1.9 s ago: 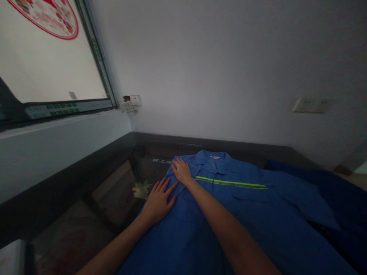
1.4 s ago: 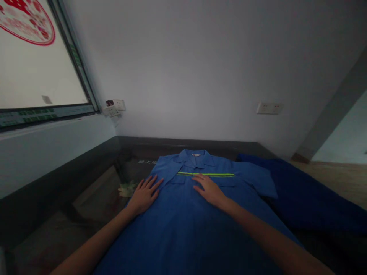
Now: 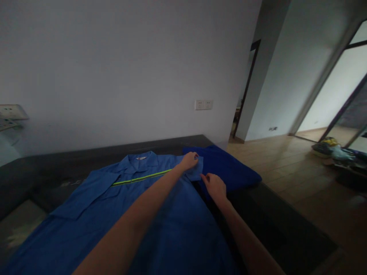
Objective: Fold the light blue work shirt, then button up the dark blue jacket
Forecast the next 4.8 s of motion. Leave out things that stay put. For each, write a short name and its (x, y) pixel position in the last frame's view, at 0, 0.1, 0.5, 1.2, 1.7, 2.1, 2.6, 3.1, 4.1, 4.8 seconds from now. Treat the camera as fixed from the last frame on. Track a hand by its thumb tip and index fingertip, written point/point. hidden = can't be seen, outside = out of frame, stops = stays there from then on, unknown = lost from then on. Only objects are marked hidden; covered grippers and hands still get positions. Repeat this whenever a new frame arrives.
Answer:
light blue work shirt: (135, 214) (134, 207) (140, 207) (140, 220) (135, 224) (132, 224) (133, 222) (131, 210) (131, 209) (131, 221)
left hand: (198, 160)/(198, 157) (204, 160)/(201, 156) (203, 161)/(201, 156) (177, 149)/(177, 145) (165, 156)/(169, 151) (159, 168)/(161, 163) (161, 169)/(162, 163) (180, 166)/(179, 160) (178, 164)/(177, 158) (177, 163)/(180, 159)
right hand: (202, 174)/(205, 183) (200, 175)/(205, 183) (200, 179)/(202, 182) (195, 165)/(196, 165) (185, 175)/(182, 170) (179, 187)/(174, 182) (176, 191)/(175, 180) (173, 196)/(173, 184) (175, 189)/(173, 179) (188, 188)/(184, 186)

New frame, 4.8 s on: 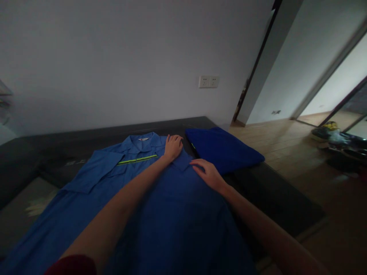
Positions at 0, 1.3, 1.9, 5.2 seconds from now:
light blue work shirt: (140, 196) (137, 203) (121, 228) (170, 186)
left hand: (181, 143)/(184, 140) (190, 176)/(193, 165) (84, 182)/(97, 171) unknown
right hand: (194, 167)/(189, 165) (263, 262)/(256, 239) (195, 256)/(192, 230) (165, 138)/(163, 130)

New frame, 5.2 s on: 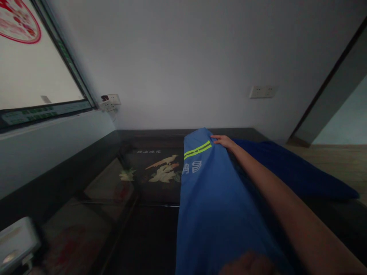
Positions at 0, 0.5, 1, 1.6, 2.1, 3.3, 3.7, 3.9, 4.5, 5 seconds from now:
light blue work shirt: (212, 191) (217, 196) (218, 200) (227, 205) (229, 207) (230, 209) (234, 216) (233, 217) (216, 221) (216, 219)
right hand: (214, 144)/(211, 136) (226, 158)/(221, 152) (227, 159)/(227, 153) (231, 161)/(231, 159) (235, 162)/(231, 160) (285, 233)/(277, 210) (293, 253)/(277, 230) (293, 259)/(277, 236) outside/(277, 266) outside

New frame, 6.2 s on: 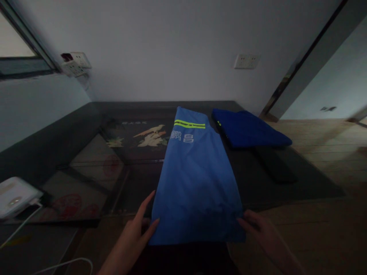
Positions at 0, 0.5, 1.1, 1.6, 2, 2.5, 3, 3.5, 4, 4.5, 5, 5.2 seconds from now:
light blue work shirt: (195, 163) (195, 165) (195, 164) (195, 163) (195, 164) (196, 162) (191, 169) (188, 181) (189, 179) (188, 171) (186, 166) (186, 162)
left hand: (158, 218)/(152, 193) (180, 182)/(181, 169) (180, 175)/(180, 162) (183, 150)/(181, 141) (181, 147)/(181, 140) (173, 136)/(170, 140) (166, 143)/(162, 147) (162, 154)/(156, 159) (170, 135)/(167, 127) (170, 139)/(168, 131) (159, 119)/(161, 115) (165, 114)/(166, 116)
right hand: (236, 217)/(242, 229) (215, 178)/(218, 164) (209, 174)/(217, 160) (205, 147)/(210, 139) (205, 147)/(210, 139) (214, 135)/(214, 132) (208, 139)/(207, 136) (208, 148)/(206, 143) (190, 134)/(190, 128) (190, 136)/(191, 130) (191, 124)/(190, 121) (193, 121)/(194, 120)

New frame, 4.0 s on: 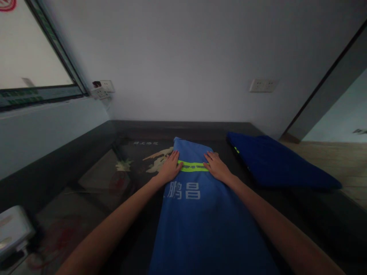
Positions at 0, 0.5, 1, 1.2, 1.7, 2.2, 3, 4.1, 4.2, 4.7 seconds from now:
light blue work shirt: (204, 225) (201, 212) (199, 204) (199, 197) stops
left hand: (182, 163)/(179, 153) (182, 167)/(179, 157) (171, 143)/(173, 138) (177, 137)/(178, 139) (183, 136)/(183, 138) (184, 138)/(183, 138) (185, 141)/(185, 142) (187, 139)/(187, 140) (186, 140)/(190, 137) (189, 138)/(187, 140)
right hand: (204, 163)/(204, 155) (204, 165)/(204, 157) (205, 151)/(204, 147) (208, 146)/(208, 145) (209, 150)/(208, 150) (209, 150)/(209, 150) (209, 150)/(209, 150) (208, 152)/(208, 149) (208, 151)/(207, 148) (208, 150)/(205, 148)

